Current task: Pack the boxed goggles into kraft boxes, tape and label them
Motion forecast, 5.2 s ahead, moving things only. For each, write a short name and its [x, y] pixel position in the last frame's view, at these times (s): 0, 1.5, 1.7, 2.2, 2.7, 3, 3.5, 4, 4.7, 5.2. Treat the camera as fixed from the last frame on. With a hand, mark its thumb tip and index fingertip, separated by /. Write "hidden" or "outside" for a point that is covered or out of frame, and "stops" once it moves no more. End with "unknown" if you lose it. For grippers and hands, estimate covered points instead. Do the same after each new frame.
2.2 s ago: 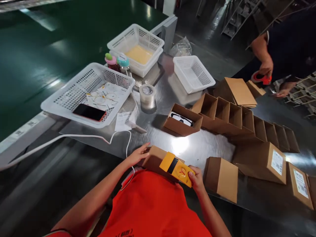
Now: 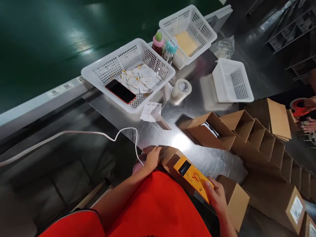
kraft box: hidden [187, 176] [177, 167] [173, 162] [175, 164] [200, 179] [216, 194] [228, 204] [225, 196] [225, 196]
kraft box with goggles: [210, 132] [210, 132] [210, 132] [210, 132] [210, 132] [210, 132] [210, 132] [210, 132] [180, 170] [178, 174]
yellow tape dispenser: [193, 177] [211, 201] [198, 189] [200, 191] [190, 179] [212, 181] outside outside [240, 210] [240, 210]
right hand: [204, 180]/[206, 190] [218, 207]/[217, 211] [207, 196]/[205, 198] [205, 195]/[205, 199] [193, 178]/[194, 182] [214, 184]/[217, 189] outside outside [212, 192]/[209, 179] [199, 191]/[197, 172]

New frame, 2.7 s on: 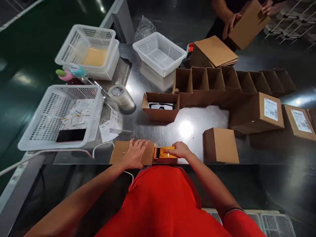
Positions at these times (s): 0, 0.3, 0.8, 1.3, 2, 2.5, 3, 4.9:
kraft box: [132, 153] [144, 150] [181, 149] [207, 148] [202, 143] stops
kraft box with goggles: [160, 107] [160, 107] [160, 107] [160, 107] [153, 153] [151, 158] [150, 160] [154, 156]
yellow tape dispenser: [165, 153] [183, 141] [246, 172] [242, 158] [223, 144] [223, 144] [223, 144] [197, 142]
left hand: [144, 165]/[150, 142] [145, 163]/[148, 135] unknown
right hand: [164, 151]/[173, 153] [182, 143]/[191, 144] [250, 178]/[244, 180] [236, 167]/[239, 164] [178, 150]/[177, 142] [168, 158]/[167, 144] [160, 157]/[166, 149] [196, 155]/[199, 149]

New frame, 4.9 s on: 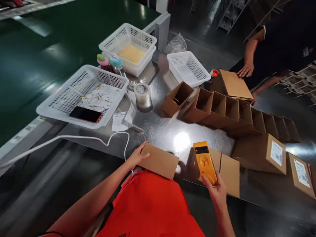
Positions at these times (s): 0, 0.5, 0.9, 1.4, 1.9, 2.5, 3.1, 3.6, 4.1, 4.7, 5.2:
kraft box with goggles: [158, 161] [149, 156] [148, 155] [142, 155] [148, 154] [150, 155] [149, 156] [146, 157] [146, 156] [127, 144] [127, 144]
yellow tape dispenser: [205, 163] [165, 164] [164, 164] [162, 161] [159, 159] [157, 160] [159, 161] [146, 154] [178, 169] [161, 162] [167, 167]
left hand: [150, 153]/[148, 141] [145, 150]/[148, 142] [151, 149]/[149, 157] [128, 141]/[126, 145] [138, 147]/[138, 151] [139, 152]/[140, 148] [142, 167]/[143, 141] [133, 161]/[144, 140] [130, 160]/[141, 139] [139, 162]/[153, 144] [137, 162]/[152, 145]
right hand: [202, 175]/[205, 169] [178, 165]/[181, 173] [175, 164]/[179, 173] [169, 158]/[177, 167] [163, 156]/[172, 165] [162, 155]/[172, 165] [165, 158]/[173, 167] [151, 155]/[158, 161] [184, 170]/[187, 175] [167, 166]/[172, 170] [169, 168]/[173, 174]

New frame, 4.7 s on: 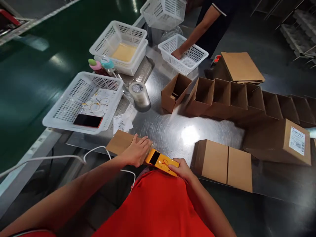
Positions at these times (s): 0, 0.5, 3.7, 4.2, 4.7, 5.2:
kraft box: [212, 161] [212, 161] [176, 150] [176, 155] stops
kraft box with goggles: [127, 146] [128, 146] [153, 146] [151, 142] stops
kraft box: [239, 169] [239, 169] hidden hidden [203, 158] [203, 158]
yellow tape dispenser: [162, 162] [170, 166] [225, 144] stops
strip of shipping labels: [129, 115] [129, 115] [129, 115] [128, 116] [152, 156] [146, 162]
left hand: [141, 163]/[154, 143] [139, 163]/[153, 144] [164, 168]/[168, 145] [127, 115]/[127, 115] [132, 158]/[136, 161] [140, 167]/[143, 162]

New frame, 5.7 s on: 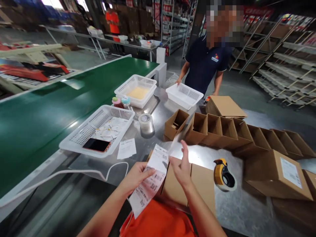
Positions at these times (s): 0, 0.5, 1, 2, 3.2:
strip of shipping labels: [151, 179] [145, 187] [139, 189] [130, 192] [176, 226]
left hand: [159, 171]/[158, 173] [142, 193]/[143, 195] unknown
right hand: [168, 156]/[175, 142] [166, 167]/[164, 178] [152, 178]/[149, 173] [149, 177]/[148, 171] [183, 207]/[181, 210]

